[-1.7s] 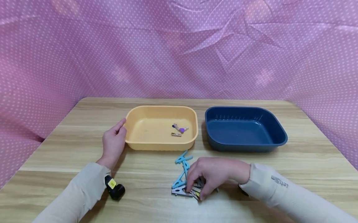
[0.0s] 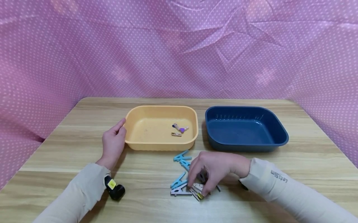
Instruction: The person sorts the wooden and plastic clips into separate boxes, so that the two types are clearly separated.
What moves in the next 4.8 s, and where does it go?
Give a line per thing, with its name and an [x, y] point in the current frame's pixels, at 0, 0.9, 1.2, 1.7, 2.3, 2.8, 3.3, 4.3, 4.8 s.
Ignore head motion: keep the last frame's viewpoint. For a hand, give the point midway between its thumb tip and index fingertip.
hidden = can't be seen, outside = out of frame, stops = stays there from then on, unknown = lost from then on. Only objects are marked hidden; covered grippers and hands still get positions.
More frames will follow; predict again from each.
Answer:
wooden clip with yellow decoration: [197, 190] [195, 170] [196, 160] [195, 137] [195, 110] [190, 106] [182, 116] [174, 134] [174, 134]
right hand: [192, 190] [192, 170] [192, 159] [195, 134] [193, 110] [188, 105] [179, 113] [182, 112] [184, 117]

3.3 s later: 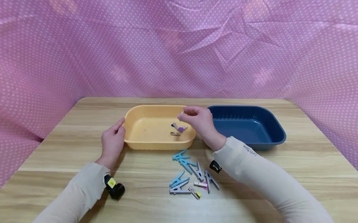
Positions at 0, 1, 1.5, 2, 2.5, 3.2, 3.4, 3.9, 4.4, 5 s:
wooden clip with yellow decoration: [181, 115] [173, 132] stops
right hand: [178, 112] [181, 112] [183, 116] [186, 124] [190, 149] [192, 182] [191, 187] [188, 194] stops

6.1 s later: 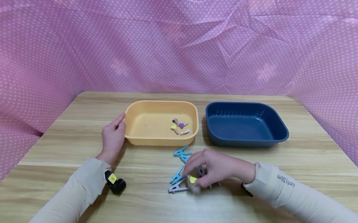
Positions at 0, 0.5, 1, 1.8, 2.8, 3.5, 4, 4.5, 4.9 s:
wooden clip with yellow decoration: [192, 179] [191, 170] [193, 161] [193, 150] [193, 128] [190, 115] [190, 112] [186, 109] [182, 129]
right hand: [186, 178] [187, 170] [188, 160] [188, 149] [189, 127] [188, 115] [187, 111] [182, 108] [184, 104]

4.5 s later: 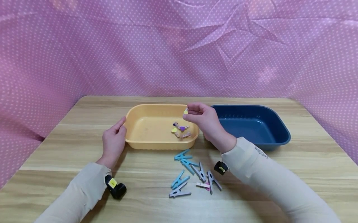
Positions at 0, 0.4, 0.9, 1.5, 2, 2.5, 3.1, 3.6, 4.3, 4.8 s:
wooden clip with yellow decoration: [186, 111] [183, 132] stops
right hand: [183, 111] [184, 107] [187, 109] [187, 121] [192, 145] [195, 164] [198, 179] [196, 185] [192, 187] [194, 189]

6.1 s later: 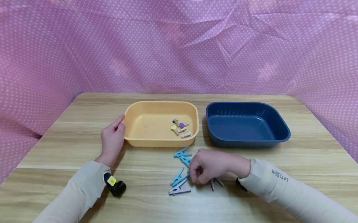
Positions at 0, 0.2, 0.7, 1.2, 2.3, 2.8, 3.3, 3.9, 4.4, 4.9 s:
wooden clip with pink decoration: [200, 181] [201, 182] [201, 180] [199, 169] [192, 136] [192, 118] [187, 108] [185, 134] stops
right hand: [195, 181] [195, 180] [193, 175] [193, 161] [192, 126] [194, 110] [190, 102] [195, 100] [213, 98] [254, 98]

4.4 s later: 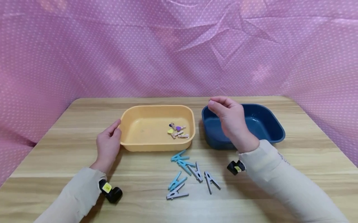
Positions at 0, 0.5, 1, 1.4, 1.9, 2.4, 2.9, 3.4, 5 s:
light blue plastic clip: [177, 182] [177, 182] [177, 182] [177, 182] [177, 182] [179, 180] [181, 179] [180, 177] [191, 166]
left hand: [117, 123] [115, 121] [108, 115] [142, 137] [174, 173] [181, 178] [184, 177] [184, 174] [190, 166]
right hand: [207, 100] [247, 99] [271, 103] [269, 114] [266, 114] [267, 115] stops

